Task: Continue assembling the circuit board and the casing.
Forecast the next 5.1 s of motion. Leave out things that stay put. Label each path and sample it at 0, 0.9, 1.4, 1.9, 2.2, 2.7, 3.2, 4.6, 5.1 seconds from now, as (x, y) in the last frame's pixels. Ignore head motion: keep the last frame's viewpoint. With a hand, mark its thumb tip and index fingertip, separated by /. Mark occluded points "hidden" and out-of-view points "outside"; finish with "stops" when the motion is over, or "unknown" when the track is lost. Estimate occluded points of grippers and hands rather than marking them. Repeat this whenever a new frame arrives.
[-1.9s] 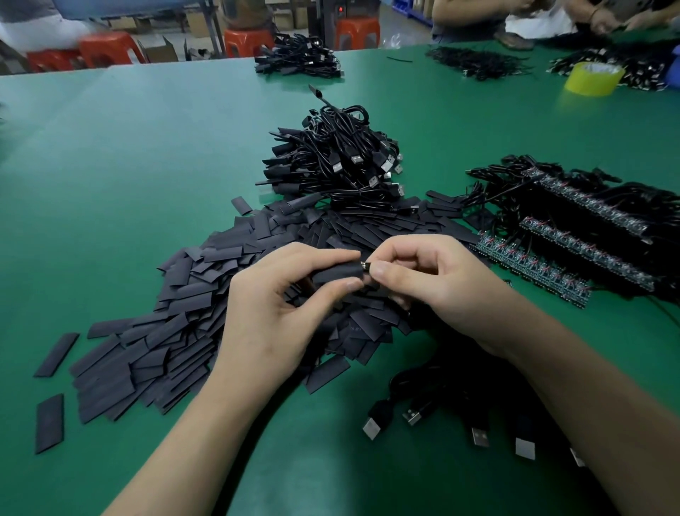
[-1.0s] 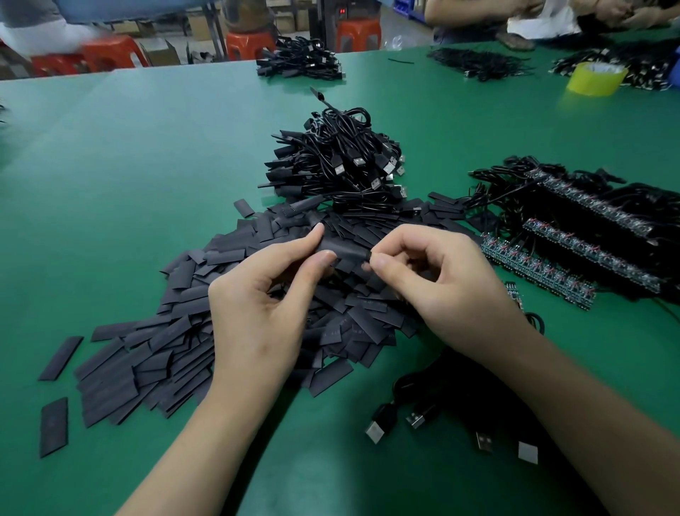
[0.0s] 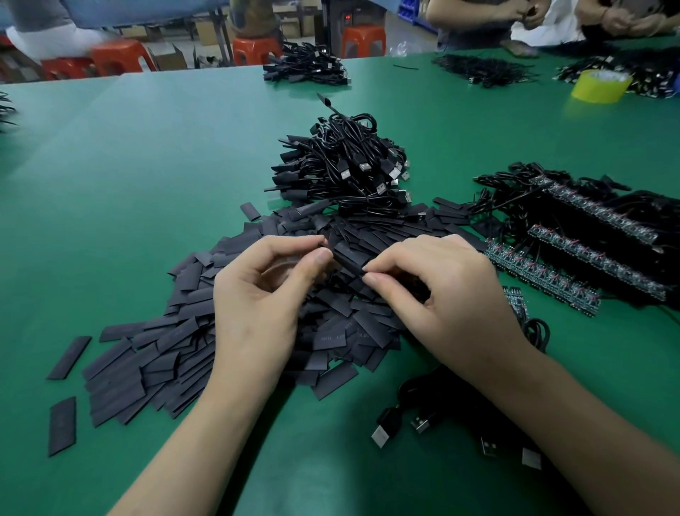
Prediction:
black heat-shrink sleeve: (350, 257) (356, 262) (355, 260) (355, 264) (357, 264) (353, 270) (359, 264) (357, 298) (365, 320)
black USB cable with small circuit board: (369, 273) (392, 275) (391, 276) (387, 284) (385, 283) (379, 287) (403, 269) (380, 300) (386, 323)
left hand: (323, 258)/(321, 245) (351, 274)/(347, 262) (351, 284)/(349, 276) (351, 284)/(356, 291) (351, 280)/(354, 292) (343, 290)/(341, 291) (349, 283)/(347, 261) (355, 296)/(364, 288) (361, 315)/(371, 311)
right hand: (372, 271)/(374, 278) (376, 271)/(380, 275) (375, 275)/(377, 269) (370, 283)/(374, 280) (367, 285)/(373, 283) (364, 288)/(370, 285) (375, 269)/(377, 264) (378, 291)/(373, 291) (386, 308)/(381, 315)

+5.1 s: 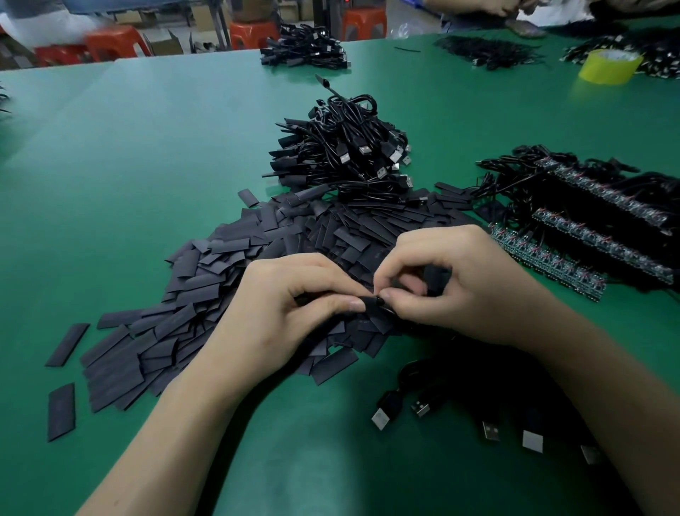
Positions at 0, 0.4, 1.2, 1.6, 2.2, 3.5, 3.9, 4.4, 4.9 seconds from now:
black heat-shrink sleeve: (364, 304) (352, 268) (355, 243) (366, 225) (312, 37) hidden hidden hidden hidden
black USB cable with small circuit board: (386, 307) (373, 270) (412, 297) (423, 288) (340, 87) hidden hidden hidden hidden
circuit board strip with USB cables: (478, 378) (478, 378) (478, 378) (478, 378) (478, 378) (429, 372) (417, 372) (425, 376) (509, 353)
black USB cable with small circuit board: hidden hidden hidden hidden hidden hidden hidden (369, 358) (276, 327)
left hand: (361, 299)/(370, 296) (349, 269)/(349, 256) (331, 250)/(329, 235) (342, 251)/(335, 211) (346, 259)/(354, 237) (382, 282)/(381, 288) (384, 279)/(370, 281) (377, 276)/(377, 283) (246, 202)/(274, 218)
right hand: (386, 292)/(381, 299) (377, 270)/(381, 285) (381, 253)/(384, 274) (395, 234)/(399, 254) outside/(334, 20) (369, 312)/(380, 278) (372, 277)/(372, 268) (382, 294)/(377, 280) (486, 282)/(471, 271)

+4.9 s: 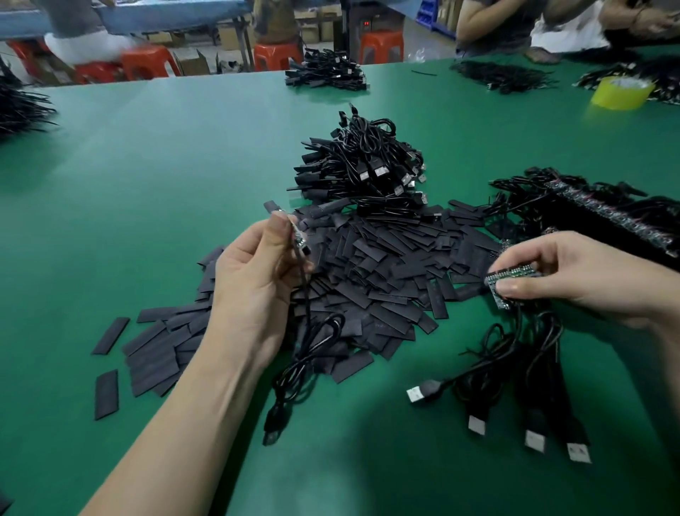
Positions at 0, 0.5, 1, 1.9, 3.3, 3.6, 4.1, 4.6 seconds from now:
circuit board strip with USB cables: (517, 362) (505, 378) stops
black USB cable with small circuit board: (306, 325) (367, 319) (421, 269) (396, 242) (390, 289) (381, 269) (382, 274) (417, 285)
black heat-shrink sleeve: hidden hidden (345, 323) (345, 260) (369, 286) (357, 273) (361, 276) (365, 281)
left hand: (286, 214)/(307, 229) (370, 264)/(373, 260) (356, 335)/(354, 317) (354, 268)/(351, 245) (375, 292)/(374, 272) (362, 278)/(359, 260) (366, 279)/(363, 263) (371, 285)/(368, 267)
right hand: (496, 294)/(482, 283) (370, 256)/(363, 283) (402, 227)/(410, 257) (413, 231)/(408, 278) (385, 269)/(393, 319) (393, 267)/(396, 274) (389, 271)/(394, 281) (384, 277)/(389, 284)

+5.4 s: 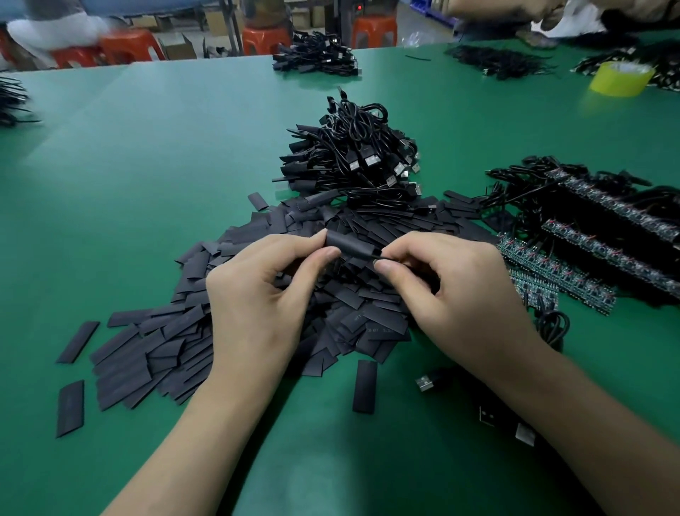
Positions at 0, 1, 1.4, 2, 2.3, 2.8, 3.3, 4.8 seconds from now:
black USB cable with small circuit board: (389, 260) (386, 256) (382, 267) (372, 277) (379, 273) (379, 275) (415, 292) (347, 98)
black heat-shrink sleeve: (350, 245) (356, 250) (354, 247) (350, 260) (355, 263) (353, 259) (371, 227) hidden
left hand: (328, 248)/(327, 234) (340, 255)/(336, 241) (358, 265)/(347, 234) (346, 265)/(349, 279) (341, 254)/(347, 266) (350, 270)/(352, 278) (338, 249)/(338, 224) (336, 250)/(348, 256)
right hand: (381, 261)/(384, 268) (383, 260)/(389, 272) (378, 266)/(377, 270) (373, 275)/(365, 267) (374, 271)/(366, 264) (373, 273)/(366, 268) (392, 244)/(387, 238) (355, 79)/(357, 64)

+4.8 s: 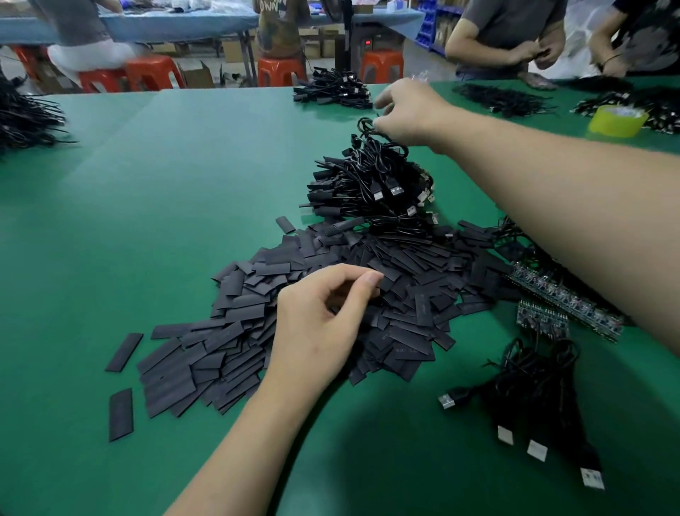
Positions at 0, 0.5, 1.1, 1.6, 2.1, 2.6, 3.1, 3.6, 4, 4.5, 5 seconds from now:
circuit board strip with USB cables: (533, 383) (533, 383) (494, 387) (460, 393) (449, 383) (449, 378) (526, 368) (472, 391) stops
black USB cable with small circuit board: (374, 136) (388, 134) stops
black USB cable with small circuit board: hidden hidden hidden hidden hidden hidden (418, 342) (413, 344) (567, 237) (386, 282) (413, 256)
black heat-shrink sleeve: hidden hidden hidden hidden hidden hidden hidden hidden (362, 307) (352, 288) (366, 275)
left hand: (368, 274)/(378, 280) (377, 283)/(386, 287) (412, 310)/(418, 302) (400, 307)/(400, 307) (390, 289)/(397, 294) (403, 304)/(398, 302) (385, 281)/(381, 275) (381, 278)/(379, 275) (370, 309)/(376, 296) (366, 288)/(374, 286) (366, 285)/(366, 263)
right hand: (381, 120)/(382, 107) (489, 295)/(491, 293) (445, 317)/(459, 297) (393, 335)/(415, 306) (406, 298)/(405, 297) (411, 302)/(403, 295) (488, 295)/(460, 278) (371, 303)/(379, 315) (561, 166)/(547, 182) (375, 295)/(393, 304) (429, 252)/(424, 284)

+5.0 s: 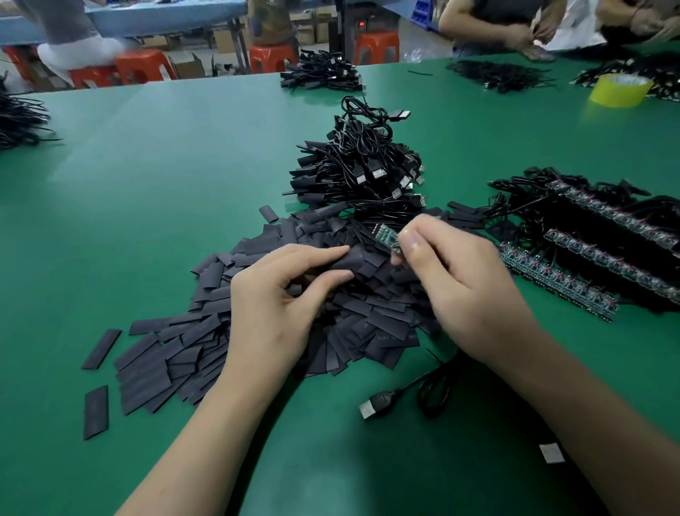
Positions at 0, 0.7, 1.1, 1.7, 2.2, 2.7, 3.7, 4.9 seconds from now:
black USB cable with small circuit board: (389, 238) (373, 271) (377, 279) (378, 279) (380, 286) (383, 284) (376, 278) (379, 269)
black heat-shrink sleeve: (344, 262) (349, 270) (355, 280) (356, 280) (356, 289) (361, 288) (353, 279) (354, 271)
left hand: (345, 272)/(344, 248) (345, 278)/(348, 255) (351, 285)/(352, 263) (352, 284)/(353, 269) (353, 294)/(356, 275) (362, 295)/(360, 275) (358, 281)/(362, 266) (357, 274)/(359, 255)
right hand: (405, 234)/(402, 267) (385, 264)/(397, 290) (386, 271)/(400, 299) (387, 269)/(401, 296) (387, 274)/(405, 306) (388, 273)/(402, 299) (388, 272)/(385, 275) (383, 273)/(382, 264)

